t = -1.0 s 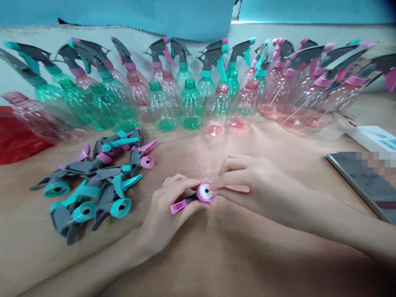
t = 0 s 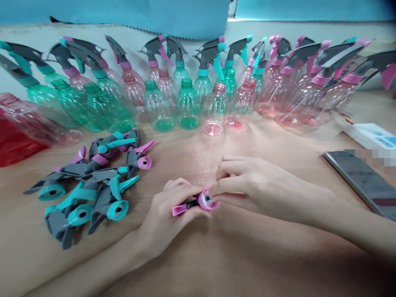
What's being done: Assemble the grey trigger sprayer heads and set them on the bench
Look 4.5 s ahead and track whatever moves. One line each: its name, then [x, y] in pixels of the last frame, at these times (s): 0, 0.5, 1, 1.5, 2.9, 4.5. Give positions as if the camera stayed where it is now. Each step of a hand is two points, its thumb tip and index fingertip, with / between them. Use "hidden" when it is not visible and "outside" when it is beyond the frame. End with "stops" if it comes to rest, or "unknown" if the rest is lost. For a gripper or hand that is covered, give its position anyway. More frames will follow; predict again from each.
grey sprayer head with pink trigger and collar: [198, 203] [196, 200] [207, 213] [273, 203] [283, 156] [283, 156]
grey sprayer head with teal trigger and collar: [109, 200] [109, 200] [109, 200] [109, 200] [102, 203] [191, 203]
left hand: [212, 210]/[210, 197] [209, 208]/[212, 195] [221, 221]/[205, 206] [275, 212]/[266, 185] [101, 220]/[123, 202] [195, 213]/[199, 203]
right hand: [217, 202]/[214, 205] [219, 201]/[218, 204] [239, 239]/[218, 211] [303, 219]/[289, 207] [146, 209]/[136, 209] [212, 210]/[211, 222]

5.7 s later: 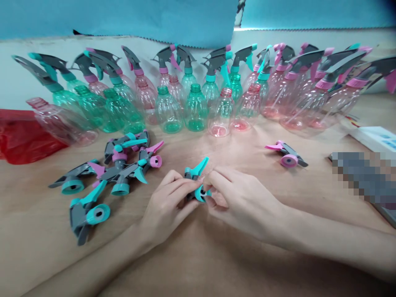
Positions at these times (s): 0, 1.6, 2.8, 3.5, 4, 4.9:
grey sprayer head with teal trigger and collar: [197, 185] [197, 188] [198, 190] [197, 192] [197, 189] [245, 188]
left hand: [199, 197]/[205, 189] [202, 201]/[205, 186] [207, 205]/[211, 192] [208, 207]/[213, 188] [203, 203]/[207, 185] [208, 212]/[203, 186]
right hand: [215, 194]/[210, 196] [214, 195]/[217, 205] [210, 202]/[208, 212] [215, 201]/[206, 208] [214, 195]/[210, 195] [253, 201]/[246, 189]

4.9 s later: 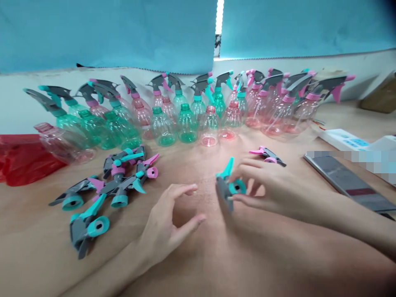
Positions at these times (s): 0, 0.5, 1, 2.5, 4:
grey sprayer head with teal trigger and collar: [228, 186] [280, 180] [272, 177] stops
grey sprayer head with pink trigger and collar: [147, 169] [147, 169] [144, 173] [188, 196] [188, 192]
left hand: [201, 213]/[195, 189] [183, 196]/[189, 190] [151, 177]/[151, 167] [194, 204]/[199, 186] [189, 200]/[197, 187]
right hand: [239, 198]/[232, 189] [283, 192]/[280, 190] [248, 189]/[247, 186] [201, 199]/[205, 198] [201, 197]/[198, 204]

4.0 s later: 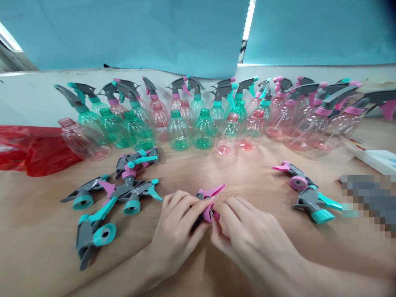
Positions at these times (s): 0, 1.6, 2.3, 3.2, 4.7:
grey sprayer head with pink trigger and collar: [207, 208] [204, 212] [204, 213] [201, 215] [295, 180]
left hand: [207, 216]/[216, 203] [211, 219]/[213, 201] [209, 217]/[215, 201] [209, 221]/[213, 205] [311, 191]/[308, 174]
right hand: [223, 217]/[218, 225] [219, 209]/[213, 212] unknown

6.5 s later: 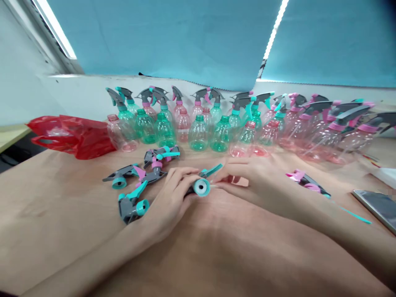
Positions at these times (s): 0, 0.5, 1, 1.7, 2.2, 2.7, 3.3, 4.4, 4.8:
grey sprayer head with teal trigger and collar: [198, 184] [235, 198] [236, 193] [235, 195] [237, 196] [233, 193] [231, 193] stops
left hand: [196, 191]/[205, 181] [231, 205]/[243, 189] [232, 202]/[240, 187] [232, 204]/[241, 186] [231, 205]/[239, 192] [228, 202]/[235, 191] [225, 201]/[233, 187] [229, 202]/[234, 188] [229, 203]/[236, 194]
right hand: [220, 185]/[213, 187] [249, 197]/[249, 205] [247, 196]/[247, 204] [248, 195]/[252, 200] [260, 191]/[250, 208] [251, 199]/[251, 208] [248, 206]/[248, 214] [247, 191]/[247, 190] [247, 195]/[243, 201]

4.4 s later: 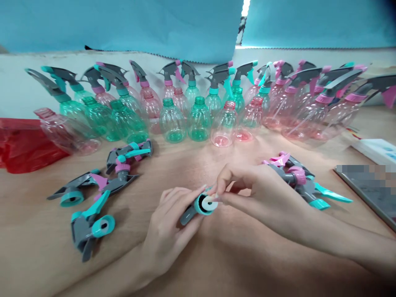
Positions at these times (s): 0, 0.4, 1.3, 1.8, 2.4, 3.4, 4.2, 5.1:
grey sprayer head with teal trigger and collar: [200, 206] [200, 208] [201, 211] [206, 209] [205, 213] [206, 215] [232, 239] [239, 244]
left hand: [203, 210]/[208, 193] [204, 211]/[210, 200] [203, 214]/[211, 201] [203, 215]/[216, 201] [207, 218]/[215, 216] [212, 221]/[218, 201] [224, 235]/[221, 187] [233, 240]/[228, 184]
right hand: [221, 198]/[220, 199] [221, 204]/[215, 214] [222, 208]/[212, 210] [217, 213]/[213, 219] [221, 219]/[208, 223] [229, 236]/[224, 225] [244, 266]/[231, 242] [251, 266]/[231, 234]

